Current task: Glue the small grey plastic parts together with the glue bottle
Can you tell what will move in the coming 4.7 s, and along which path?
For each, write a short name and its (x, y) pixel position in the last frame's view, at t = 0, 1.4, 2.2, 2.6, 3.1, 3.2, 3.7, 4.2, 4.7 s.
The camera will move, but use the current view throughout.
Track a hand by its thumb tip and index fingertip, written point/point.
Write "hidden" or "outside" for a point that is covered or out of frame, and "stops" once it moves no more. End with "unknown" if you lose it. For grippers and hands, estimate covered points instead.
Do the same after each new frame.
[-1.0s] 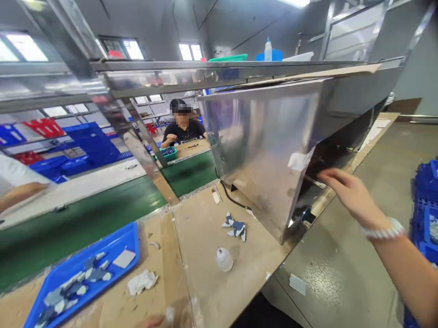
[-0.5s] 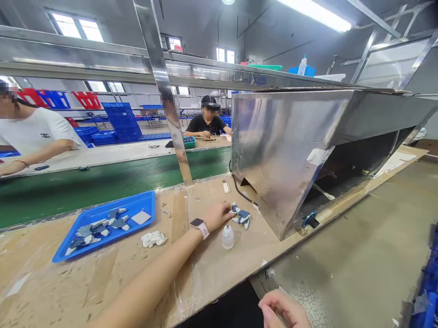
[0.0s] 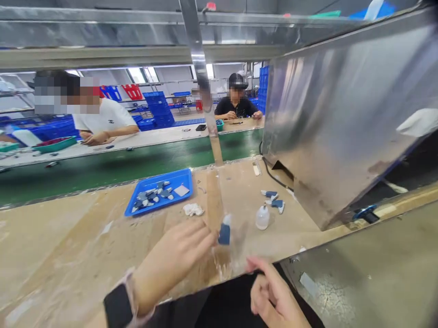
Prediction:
translucent glue bottle: (262, 217) (262, 217) (259, 223) (252, 225) (256, 233) (257, 237) (246, 238) (247, 238) (264, 233)
grey and white plastic part: (224, 231) (232, 273) (209, 249) (212, 239) (215, 244) (215, 244) (216, 244) (215, 244) (220, 252)
left hand: (213, 238)/(215, 239) (229, 279)/(231, 270) (214, 257)/(212, 246) (211, 258)/(216, 253) (213, 266)/(220, 262) (212, 266)/(220, 262) (214, 267)/(221, 263) (213, 264)/(221, 261) (216, 275)/(224, 274)

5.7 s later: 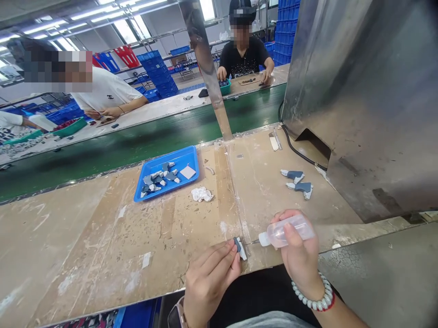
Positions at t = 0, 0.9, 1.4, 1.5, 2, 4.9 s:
translucent glue bottle: (287, 232) (271, 243) (271, 243) (272, 243) (304, 220) (277, 224)
grey and white plastic part: (240, 248) (236, 245) (236, 245) (236, 244) (235, 244) (232, 256)
left hand: (236, 256)/(241, 256) (230, 247)/(234, 260) (231, 246)/(233, 260) (230, 246)/(232, 260) (228, 260)/(233, 247) (238, 253)/(232, 246)
right hand: (280, 223)/(279, 223) (255, 245)/(261, 235) (255, 244)/(261, 236) (257, 244)/(263, 234) (310, 213)/(306, 210) unknown

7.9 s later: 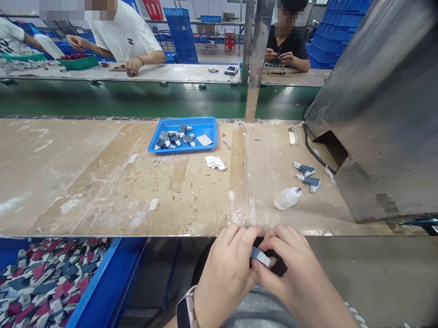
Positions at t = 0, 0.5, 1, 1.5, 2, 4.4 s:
grey and white plastic part: (260, 257) (268, 260) (287, 314) (284, 318) (283, 325) (262, 210)
left hand: (264, 254)/(262, 232) (283, 303)/(260, 245) outside/(293, 284) (289, 289)/(282, 286) (289, 292)/(280, 289) (261, 212)/(262, 202)
right hand: (263, 257)/(261, 257) (273, 271)/(259, 261) (299, 297)/(277, 314) (287, 286)/(267, 315) (289, 298)/(270, 323) (262, 196)/(262, 198)

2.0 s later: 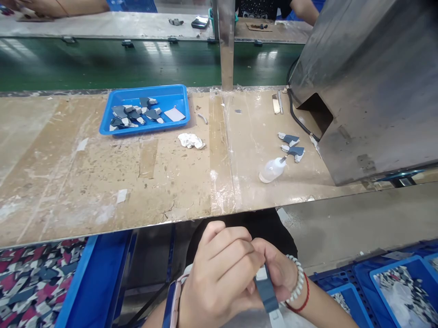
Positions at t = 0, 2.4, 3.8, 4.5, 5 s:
grey and white plastic part: (267, 294) (244, 188) (239, 196) stops
left hand: (272, 264)/(264, 262) (243, 189)/(244, 179) (272, 221)/(246, 180) (271, 224)/(246, 181) (270, 216)/(245, 180)
right hand: (272, 271)/(255, 291) (242, 173)/(243, 175) (242, 178)/(228, 177) stops

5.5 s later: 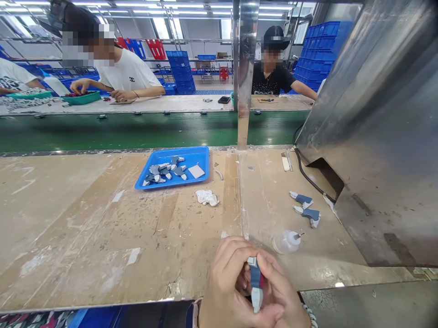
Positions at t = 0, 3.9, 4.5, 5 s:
grey and white plastic part: (309, 215) outside outside outside
left hand: (291, 323)/(262, 260) outside/(312, 306) outside outside
right hand: (256, 254)/(244, 259) outside/(327, 318) unknown

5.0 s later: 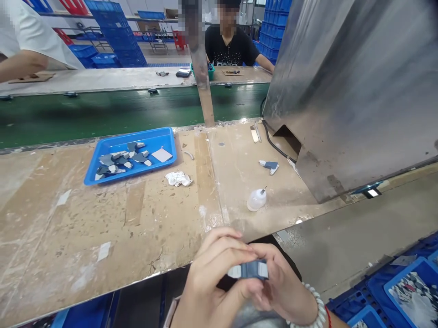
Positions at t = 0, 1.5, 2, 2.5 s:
translucent glue bottle: (257, 200) (258, 198) (269, 200) (253, 215)
grey and white plastic part: (249, 271) (217, 217) stops
left hand: (264, 288)/(258, 264) (206, 231)/(217, 224) (208, 231)/(219, 227) (207, 231)/(219, 228)
right hand: (269, 259)/(240, 286) (260, 206)/(254, 192) (271, 191)/(268, 196) (246, 214)/(250, 212)

